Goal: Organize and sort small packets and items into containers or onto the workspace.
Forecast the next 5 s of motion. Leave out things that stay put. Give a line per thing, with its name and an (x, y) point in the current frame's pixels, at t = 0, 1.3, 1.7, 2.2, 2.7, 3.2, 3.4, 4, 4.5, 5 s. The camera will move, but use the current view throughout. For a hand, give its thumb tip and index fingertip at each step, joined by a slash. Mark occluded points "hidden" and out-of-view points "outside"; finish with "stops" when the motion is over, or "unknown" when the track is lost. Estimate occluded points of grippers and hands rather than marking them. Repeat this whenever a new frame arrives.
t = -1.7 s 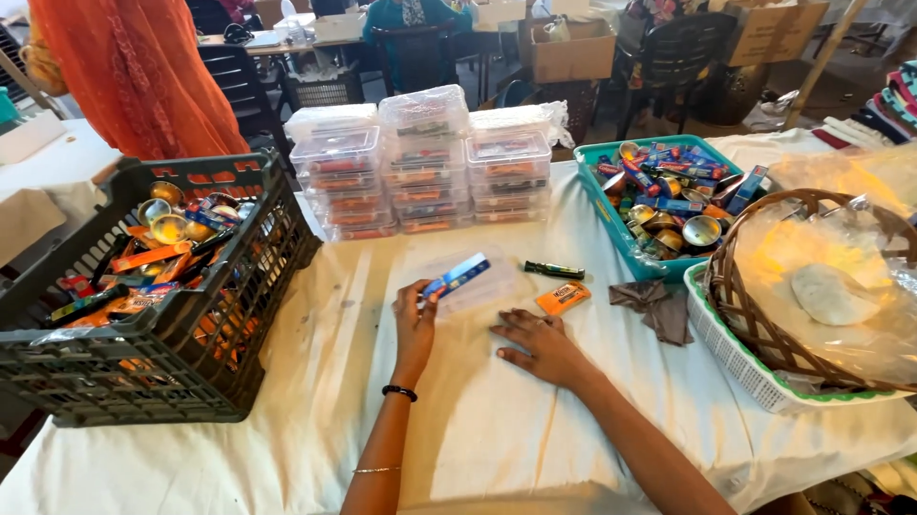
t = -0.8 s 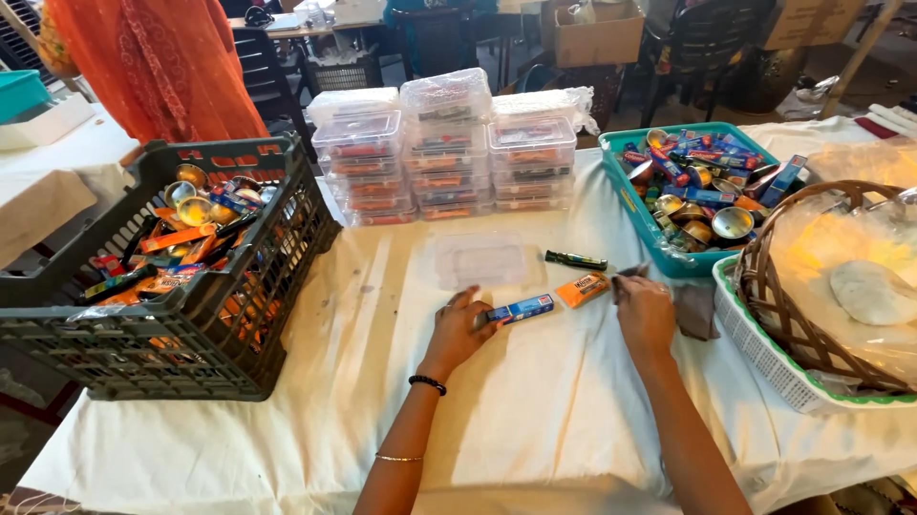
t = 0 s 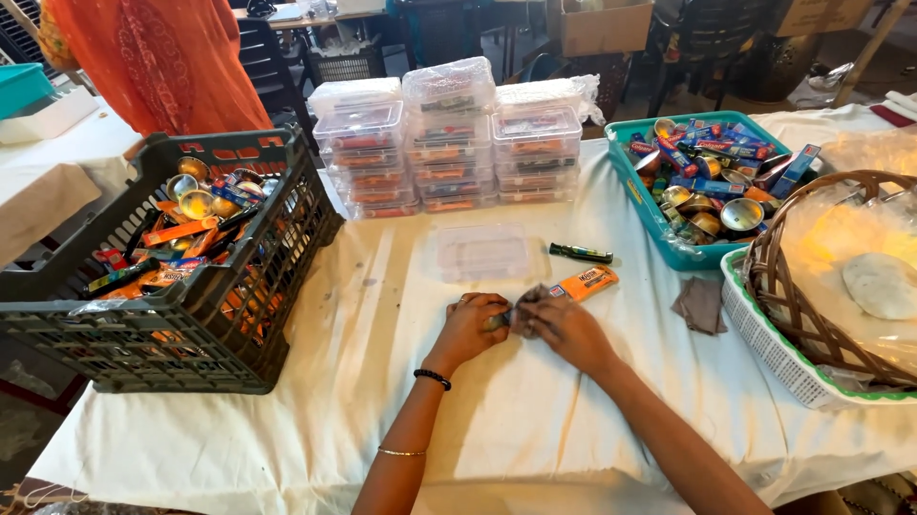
brown wiping cloth: (529, 309) (521, 327) (551, 304) (523, 325) (541, 312) (543, 306) (549, 301) (538, 312) (559, 298) (528, 316)
right hand: (534, 324)/(525, 309) (537, 334)/(522, 323) (558, 312)/(549, 298) (536, 330)/(524, 319) (552, 321)/(541, 312) (551, 312)/(544, 299) (556, 310)/(546, 296) (546, 316)/(538, 304) (568, 304)/(557, 292) (540, 319)/(530, 306)

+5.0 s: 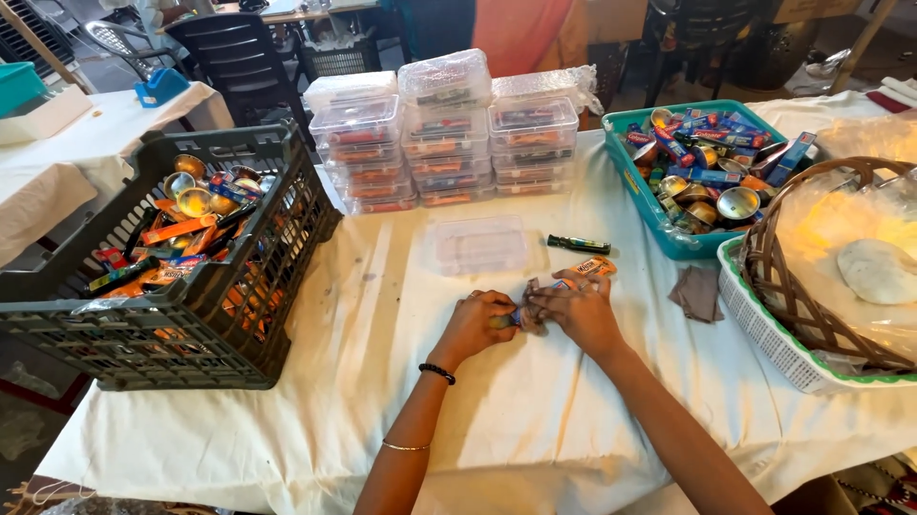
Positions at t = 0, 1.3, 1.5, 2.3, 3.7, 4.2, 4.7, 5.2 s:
small blue and red carton: (520, 315) (545, 293) (547, 291) (608, 229) stops
brown wiping cloth: (532, 308) (534, 318) (537, 315) (632, 274) (629, 270) (629, 257) (585, 251) (576, 283)
clear plastic box with hinged lid: (481, 245) (481, 245) (481, 245) (481, 245) (481, 245) (507, 233) (521, 275) (517, 284)
orange packet: (589, 270) (589, 270) (589, 270) (594, 270) (636, 246) stops
left hand: (512, 336)/(512, 316) (523, 327)/(523, 291) (523, 327)/(522, 291) (452, 296)/(455, 276) (445, 282)/(448, 257) (483, 265)/(487, 234) (534, 282)/(512, 246) (549, 323)/(520, 280)
right hand: (544, 310)/(534, 298) (544, 315)/(537, 308) (550, 314)/(540, 306) (624, 277)/(620, 256) (637, 278)/(635, 251) (635, 260)/(634, 252) (590, 256)/(585, 248) (584, 285)/(573, 270)

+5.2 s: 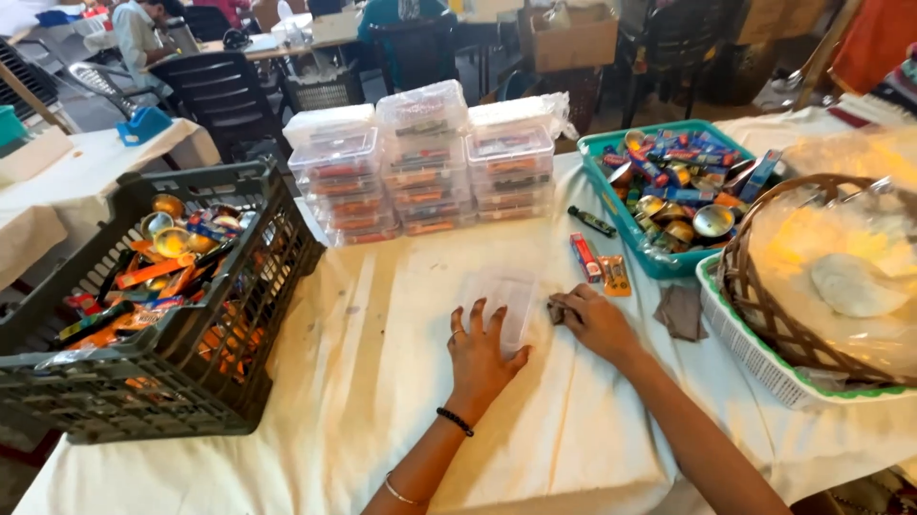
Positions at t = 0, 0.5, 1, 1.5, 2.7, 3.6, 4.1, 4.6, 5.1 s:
brown wiping cloth: (557, 309) (560, 308) (562, 311) (570, 310) (563, 311) (538, 263) (507, 276) (466, 297) (460, 316)
clear plastic box with hinged lid: (499, 312) (509, 299) (515, 292) (533, 291) (502, 294) (532, 352) (523, 358) (533, 354) (536, 352)
left hand: (532, 352)/(501, 309) (521, 349)/(507, 308) (521, 351)/(511, 295) (529, 357)/(536, 315) (477, 311)/(427, 268) (483, 318)/(448, 282) (458, 297)/(482, 281) (432, 291)/(473, 274) (429, 293)/(468, 273)
right hand: (565, 311)/(553, 295) (569, 312)/(554, 288) (569, 315)/(558, 266) (572, 311)/(575, 256) (569, 310)/(566, 259) (550, 274)/(536, 254) (516, 294)/(501, 267) (480, 319)/(465, 293) (466, 333)/(458, 327)

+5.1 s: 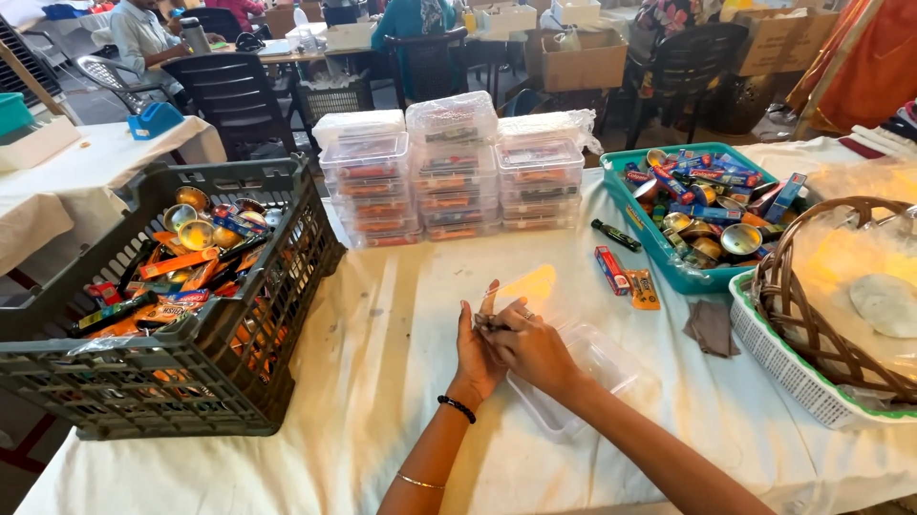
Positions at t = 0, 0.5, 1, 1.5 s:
brown wiping cloth: (490, 323) (490, 332) (537, 281) (513, 328)
right hand: (496, 341)/(487, 335) (499, 342)/(492, 332) (542, 291)/(531, 284) (521, 323)/(516, 316)

